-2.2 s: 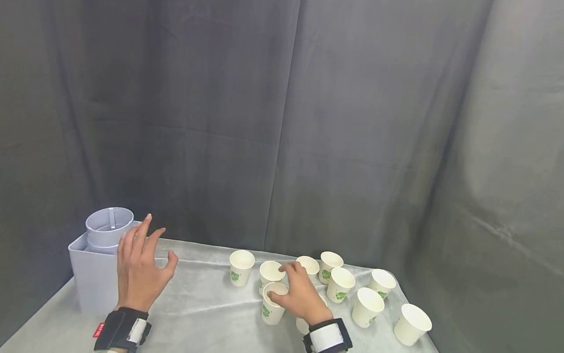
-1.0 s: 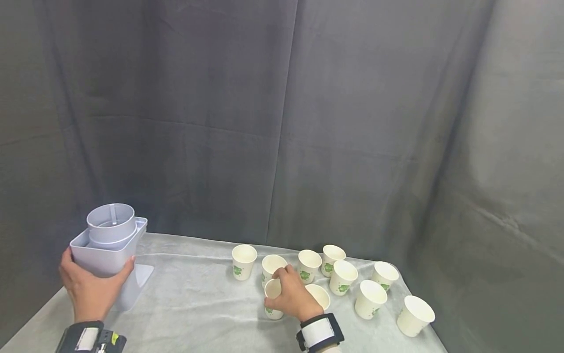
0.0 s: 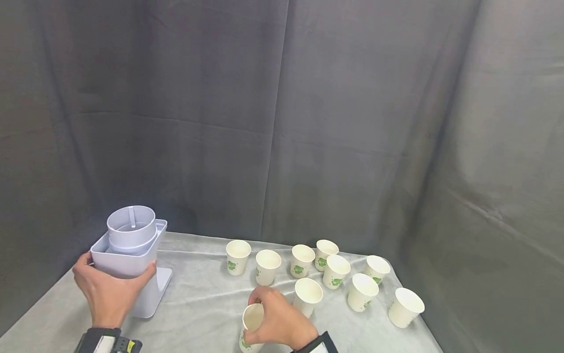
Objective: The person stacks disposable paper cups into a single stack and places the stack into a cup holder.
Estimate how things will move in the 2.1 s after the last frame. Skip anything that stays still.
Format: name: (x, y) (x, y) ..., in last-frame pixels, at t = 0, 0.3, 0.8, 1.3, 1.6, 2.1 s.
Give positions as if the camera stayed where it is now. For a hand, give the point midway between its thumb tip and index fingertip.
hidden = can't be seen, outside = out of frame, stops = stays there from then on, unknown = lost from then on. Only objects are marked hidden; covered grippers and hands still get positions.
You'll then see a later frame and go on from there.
left hand: (134, 253) (138, 258) (136, 258) (199, 265) (245, 288) (262, 321)
right hand: (252, 314) (249, 321) (247, 323) (262, 284) (268, 254) (244, 245)

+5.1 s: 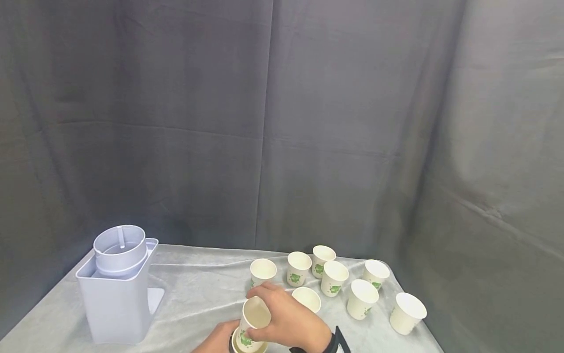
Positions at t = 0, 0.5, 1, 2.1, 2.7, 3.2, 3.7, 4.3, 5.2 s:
white paper cup with green logo: (248, 348) (239, 351) (236, 349) outside stops
white paper cup with green logo: (253, 323) (250, 331) (248, 336) (250, 339) (250, 340) (251, 340) (251, 339) (251, 340) (247, 349)
white paper cup with green logo: (306, 303) (306, 303) (306, 303) (306, 303) (300, 308) (300, 307) (297, 300) (287, 287) (254, 325)
right hand: (251, 310) (245, 322) (247, 326) (261, 287) (295, 288) (296, 292) (295, 285) (283, 273) (255, 309)

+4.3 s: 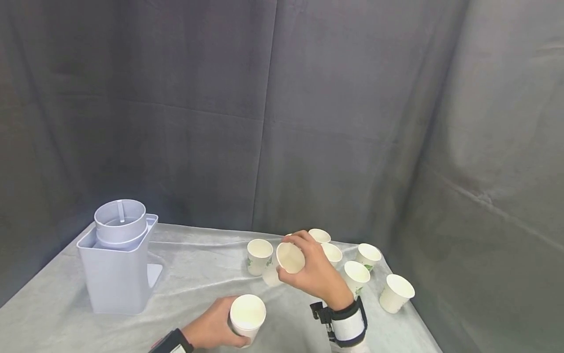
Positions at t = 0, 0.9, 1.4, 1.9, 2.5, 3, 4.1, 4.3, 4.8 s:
white paper cup with green logo: (248, 315) (244, 323) (244, 327) (243, 328) (243, 330) (242, 330) (247, 327) stops
white paper cup with green logo: (285, 264) (253, 297) (247, 304) (245, 308) (243, 312) (243, 313) (248, 313) stops
right hand: (280, 252) (253, 285) (246, 298) (246, 302) (245, 308) (244, 312) (263, 263) (265, 253) (257, 242)

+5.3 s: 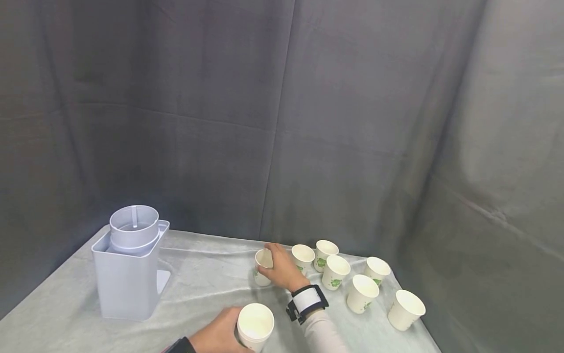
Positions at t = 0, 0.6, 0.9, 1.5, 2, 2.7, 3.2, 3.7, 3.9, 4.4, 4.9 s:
white paper cup with green logo: (256, 324) (256, 323) (255, 323) (255, 323) (255, 323) (252, 332) (251, 336) stops
white paper cup with green logo: (264, 267) (263, 267) (264, 268) (274, 266) (274, 284) (260, 309) (254, 316) (252, 321) stops
right hand: (264, 252) (263, 253) (263, 254) (273, 253) (272, 270) (259, 297) (252, 310) (250, 314) (249, 318) (248, 318) (248, 306)

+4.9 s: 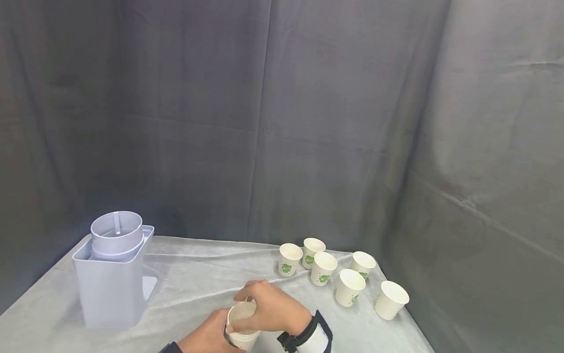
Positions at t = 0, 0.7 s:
right hand: (237, 306) (276, 242)

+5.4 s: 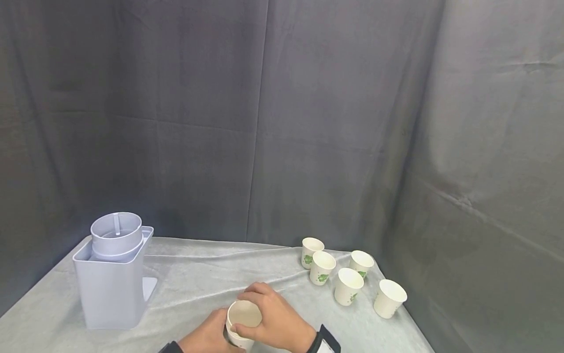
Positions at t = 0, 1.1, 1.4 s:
right hand: (239, 306) (285, 253) (302, 247)

